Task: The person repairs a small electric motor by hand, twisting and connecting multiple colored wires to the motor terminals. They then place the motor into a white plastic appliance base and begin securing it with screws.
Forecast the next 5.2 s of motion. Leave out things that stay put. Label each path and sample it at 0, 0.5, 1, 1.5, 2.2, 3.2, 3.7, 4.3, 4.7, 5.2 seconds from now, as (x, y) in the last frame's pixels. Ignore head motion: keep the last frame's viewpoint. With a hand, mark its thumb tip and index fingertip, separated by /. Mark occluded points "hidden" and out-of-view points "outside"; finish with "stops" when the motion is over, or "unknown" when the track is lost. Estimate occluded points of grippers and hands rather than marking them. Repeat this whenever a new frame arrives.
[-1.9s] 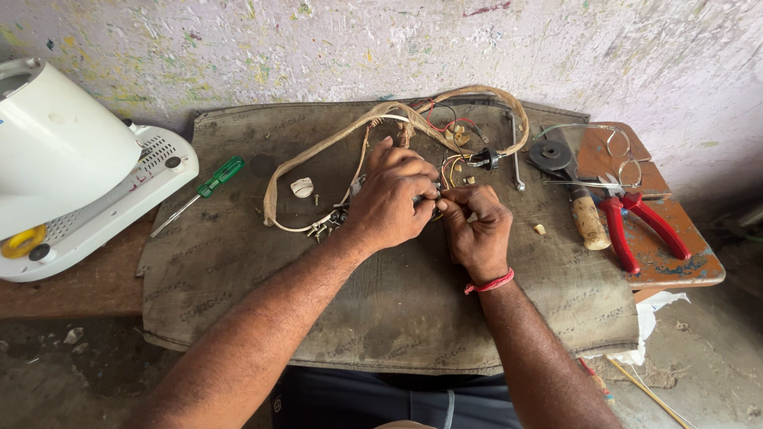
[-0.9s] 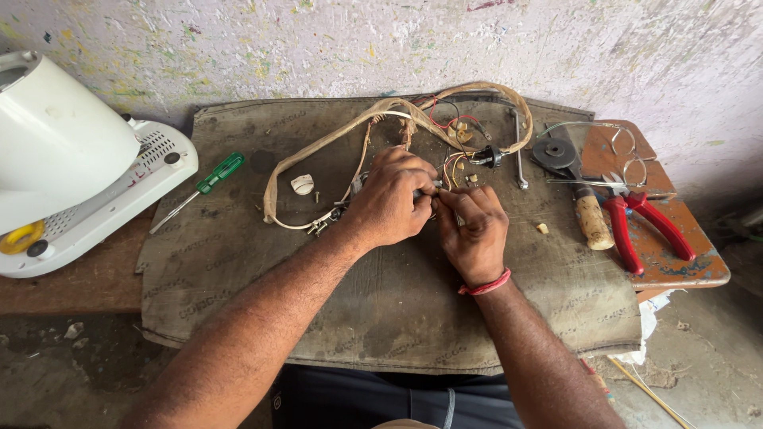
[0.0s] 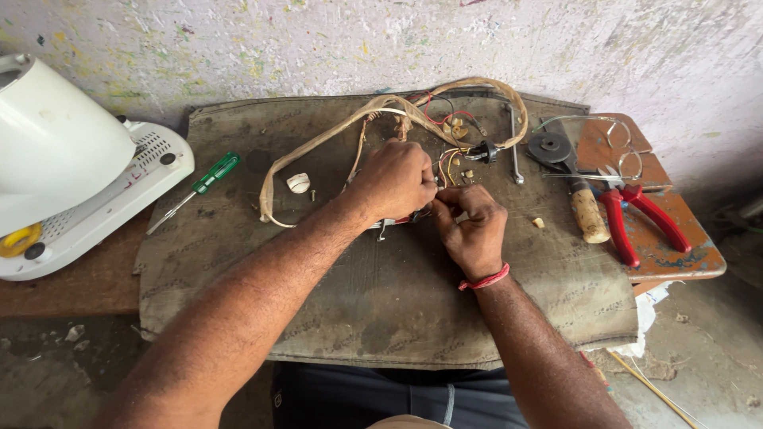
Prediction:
left hand: (426, 186)/(421, 188) (429, 191)/(424, 149) (432, 194)/(424, 156) (431, 192)/(422, 160) stops

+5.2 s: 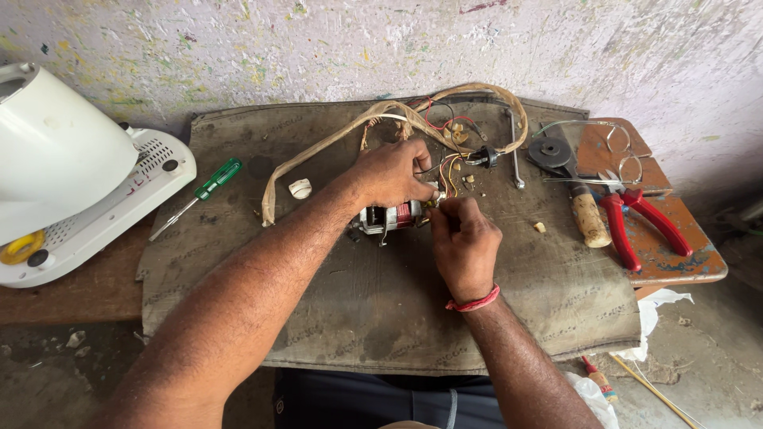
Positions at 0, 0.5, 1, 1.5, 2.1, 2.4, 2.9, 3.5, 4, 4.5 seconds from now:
left hand: (432, 200)/(421, 169) (432, 199)/(419, 168) (434, 198)/(418, 171) (420, 194)/(426, 190) (424, 198)/(423, 190) (424, 198)/(421, 176) (424, 201)/(421, 175) (422, 201)/(417, 189) stops
right hand: (431, 208)/(446, 209) (434, 206)/(447, 211) (437, 209)/(449, 215) (441, 206)/(463, 214) (434, 209)/(451, 219) (435, 209)/(452, 220) (440, 208)/(456, 218) (437, 212)/(442, 214) stops

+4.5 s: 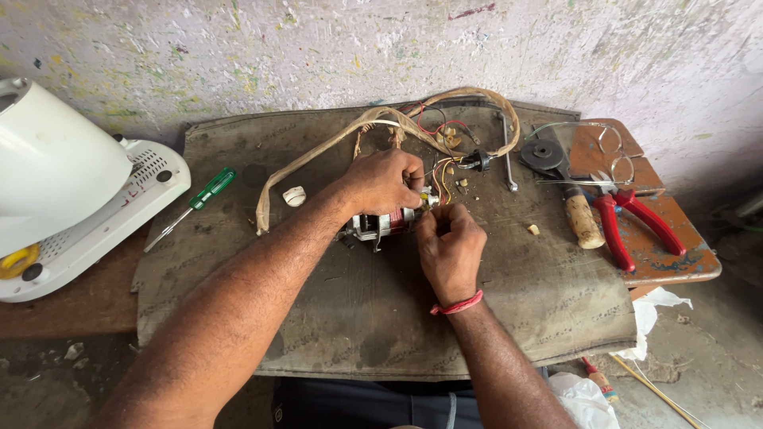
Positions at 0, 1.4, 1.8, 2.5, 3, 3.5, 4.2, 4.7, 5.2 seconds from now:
small electric motor with red core and wires: (390, 219) (390, 218) (397, 203) stops
right hand: (426, 212)/(434, 216) (425, 206)/(434, 210) (420, 201)/(430, 201) (423, 205)/(431, 202) stops

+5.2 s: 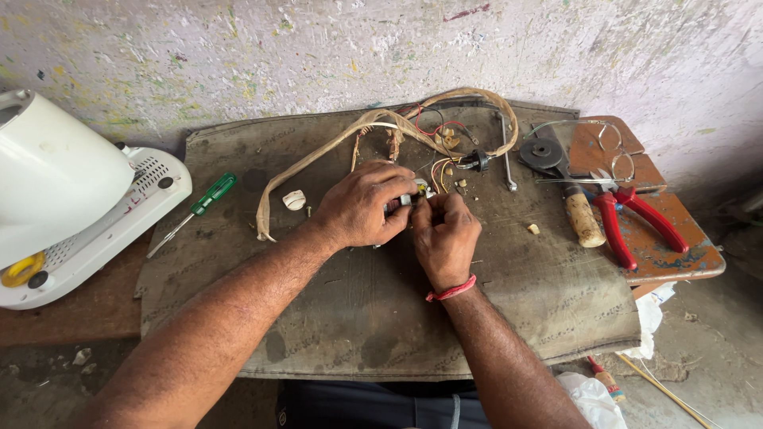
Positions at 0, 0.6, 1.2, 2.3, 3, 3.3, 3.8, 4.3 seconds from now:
small electric motor with red core and wires: (396, 204) (396, 202) (396, 202) (400, 204) (392, 219) stops
left hand: (403, 209)/(411, 188) (405, 210)/(412, 193) (406, 210)/(411, 195) (409, 220)/(413, 203) (414, 198)/(403, 177) (414, 198)/(400, 180) (414, 201)/(400, 174) (415, 199)/(401, 173)
right hand: (421, 200)/(432, 207) (419, 202)/(428, 208) (423, 199)/(428, 206) (432, 198)/(439, 201) (430, 199)/(440, 203) (429, 199)/(439, 202) (430, 201)/(439, 203) (426, 217)/(436, 217)

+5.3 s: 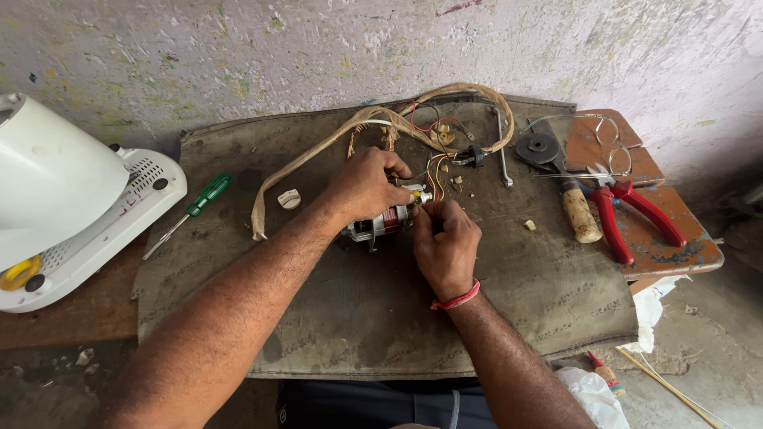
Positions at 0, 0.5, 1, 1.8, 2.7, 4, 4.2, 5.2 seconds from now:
left hand: (409, 199)/(402, 178) (406, 201)/(400, 180) (407, 199)/(400, 178) (400, 209)/(410, 194) (399, 210)/(407, 193) (402, 211)/(412, 197) (384, 193)/(381, 161) (333, 215)/(327, 214)
right hand: (418, 207)/(429, 213) (417, 213)/(426, 216) (417, 212)/(426, 216) (417, 212)/(428, 216) (413, 211)/(424, 215) (416, 209)/(426, 213) (431, 198)/(441, 200) (457, 179)/(461, 183)

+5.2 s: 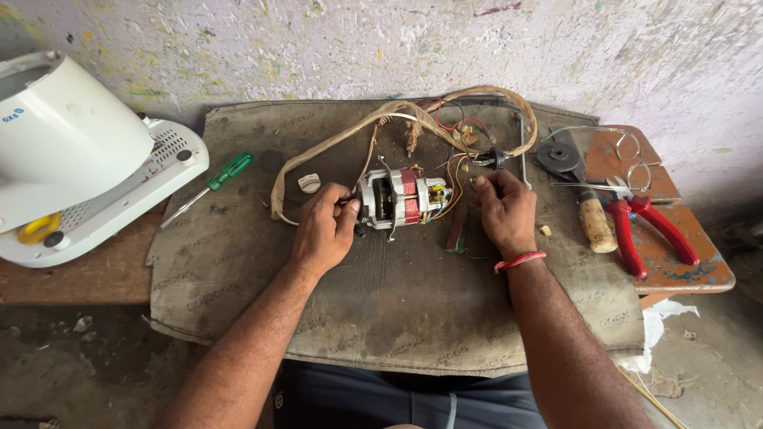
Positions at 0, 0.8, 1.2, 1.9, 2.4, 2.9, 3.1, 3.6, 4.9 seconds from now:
small electric motor with red core and wires: (403, 198) (402, 197) (403, 197) (403, 196) (403, 196) (404, 201) (404, 200) (406, 201) (233, 111)
black rotary switch: (492, 158) (492, 158) (492, 158) (492, 158) (492, 158) (492, 158) (492, 158) (492, 158) (362, 147)
left hand: (355, 201)/(349, 200) (352, 199)/(345, 203) (354, 201)/(349, 194) (355, 200)/(350, 199) (374, 215)/(351, 170) (377, 194)/(371, 202) (379, 195)/(371, 210) (380, 198)/(376, 217) (204, 129)/(234, 139)

